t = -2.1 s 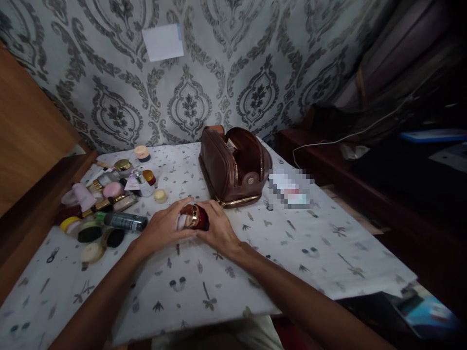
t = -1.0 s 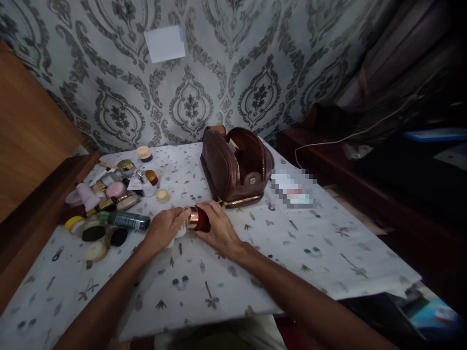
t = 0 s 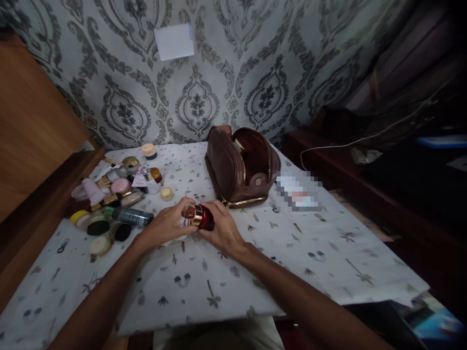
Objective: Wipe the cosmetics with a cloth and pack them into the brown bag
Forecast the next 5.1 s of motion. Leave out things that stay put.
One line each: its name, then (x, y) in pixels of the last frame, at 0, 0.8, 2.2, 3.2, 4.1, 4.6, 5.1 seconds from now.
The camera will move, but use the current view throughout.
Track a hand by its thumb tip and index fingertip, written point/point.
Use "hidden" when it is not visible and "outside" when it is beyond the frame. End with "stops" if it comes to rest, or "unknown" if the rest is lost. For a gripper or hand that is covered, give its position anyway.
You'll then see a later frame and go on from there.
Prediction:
white cloth: (185, 224) hidden (180, 231) (176, 236) (179, 232) (179, 234) (178, 237)

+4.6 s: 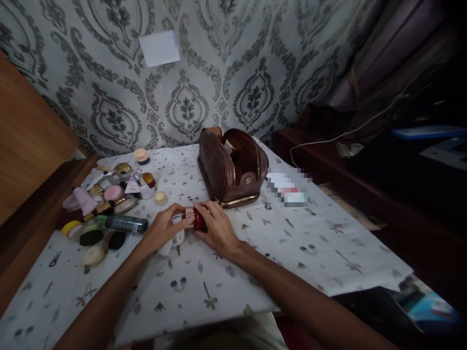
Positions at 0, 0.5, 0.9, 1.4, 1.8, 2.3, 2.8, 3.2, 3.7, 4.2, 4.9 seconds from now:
white cloth: (173, 238) (172, 241) (171, 243) (169, 244) (172, 246) (173, 247) (174, 247) (173, 248) (169, 248) (169, 249) (171, 251)
right hand: (198, 226)/(190, 204) (198, 229)/(188, 206) (197, 229)/(189, 207) (195, 227)/(192, 206) (196, 226)/(192, 205) (197, 226)/(192, 206) (194, 226)/(193, 204) (195, 227)/(191, 207) (190, 227)/(193, 205) (191, 226)/(189, 203) (189, 233)/(189, 208)

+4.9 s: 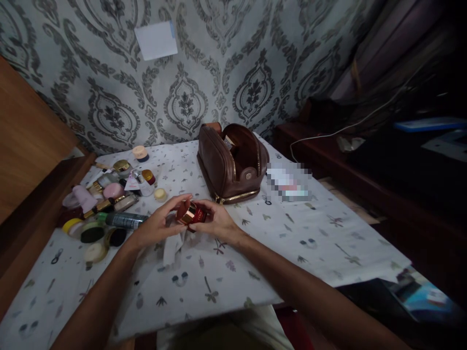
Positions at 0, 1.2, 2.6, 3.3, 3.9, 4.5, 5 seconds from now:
red cosmetic jar: (198, 214) (197, 217) (202, 217) (205, 213) (205, 217) (201, 215) (203, 206)
rose-gold jar lid: (187, 212) (187, 212) (191, 214) (197, 210) (195, 214) (194, 208) (200, 198)
white cloth: (171, 247) (172, 246) (175, 246) (174, 246) (174, 250) (174, 241) (175, 217)
left hand: (188, 225)/(192, 196) (188, 222)/(191, 197) (193, 221)/(193, 210) (193, 221)/(190, 193) (196, 224)/(196, 203) (180, 206)/(186, 195) (177, 217)/(176, 215)
right hand: (190, 228)/(190, 204) (198, 205)/(192, 207) (198, 210)/(198, 206) (205, 198)/(205, 206) (202, 199)/(206, 212) (203, 197)/(189, 202) (208, 191)/(198, 197)

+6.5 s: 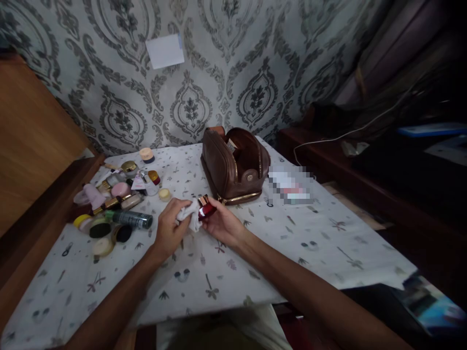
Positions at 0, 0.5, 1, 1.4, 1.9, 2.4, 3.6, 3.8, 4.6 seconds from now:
white cloth: (190, 215) (196, 221) (198, 221) (189, 214) (188, 213) (190, 214) (188, 212) (195, 220) (188, 211)
left hand: (189, 213)/(194, 206) (193, 218)/(201, 211) (195, 221)/(204, 214) (188, 213)/(193, 206) (187, 212)/(191, 205) (189, 213)/(192, 207) (188, 212)/(190, 207) (194, 218)/(197, 212) (188, 212)/(190, 208)

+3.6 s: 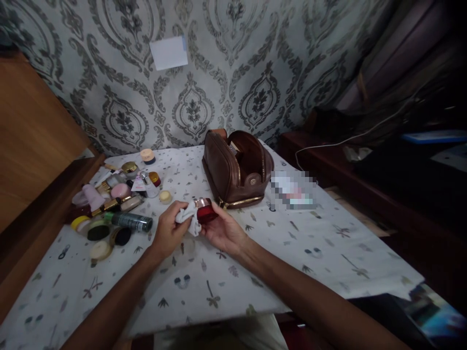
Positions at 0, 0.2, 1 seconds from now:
white cloth: (190, 216) (197, 224) (189, 214)
left hand: (189, 216)/(192, 210) (196, 223)/(199, 216) (189, 216)/(192, 211)

